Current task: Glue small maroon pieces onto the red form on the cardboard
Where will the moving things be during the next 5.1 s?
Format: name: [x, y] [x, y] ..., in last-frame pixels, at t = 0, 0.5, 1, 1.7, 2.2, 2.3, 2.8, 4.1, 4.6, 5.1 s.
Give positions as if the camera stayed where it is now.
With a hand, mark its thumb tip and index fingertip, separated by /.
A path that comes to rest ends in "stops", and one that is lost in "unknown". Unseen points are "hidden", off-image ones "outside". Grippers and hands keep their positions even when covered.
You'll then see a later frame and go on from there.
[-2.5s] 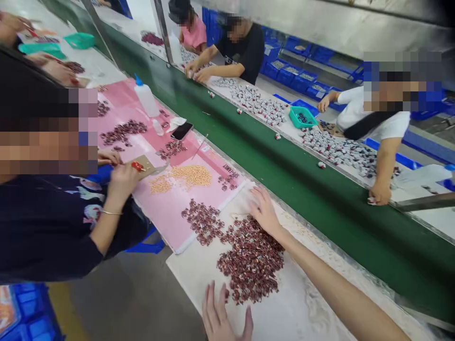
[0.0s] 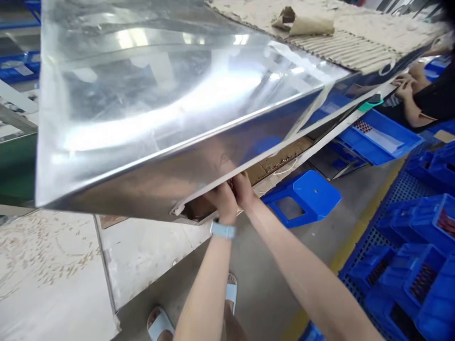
left hand: [221, 182]/[218, 179] [115, 300]/[99, 286] outside outside outside outside outside unknown

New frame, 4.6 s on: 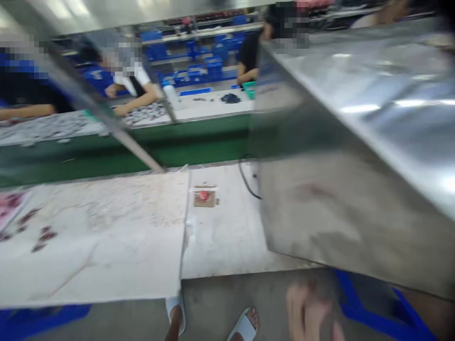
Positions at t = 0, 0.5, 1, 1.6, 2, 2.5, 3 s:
handful of small maroon pieces: [10, 202] [10, 202] outside [26, 246] [31, 248] [22, 244] [21, 245]
left hand: [267, 282]/[255, 261] outside outside outside outside outside/[2, 242] outside/[2, 240]

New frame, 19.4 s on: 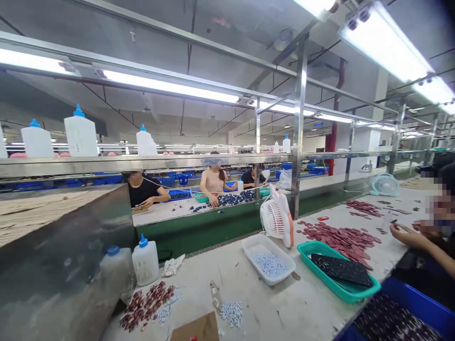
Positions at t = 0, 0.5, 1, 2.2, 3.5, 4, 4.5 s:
tiny bluish-white piece: hidden hidden hidden [247, 327] [200, 336] [201, 335] outside

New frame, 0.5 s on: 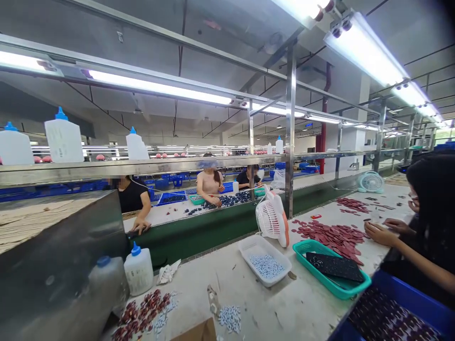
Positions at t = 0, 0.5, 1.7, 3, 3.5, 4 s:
tiny bluish-white piece: hidden hidden [246, 332] outside outside outside

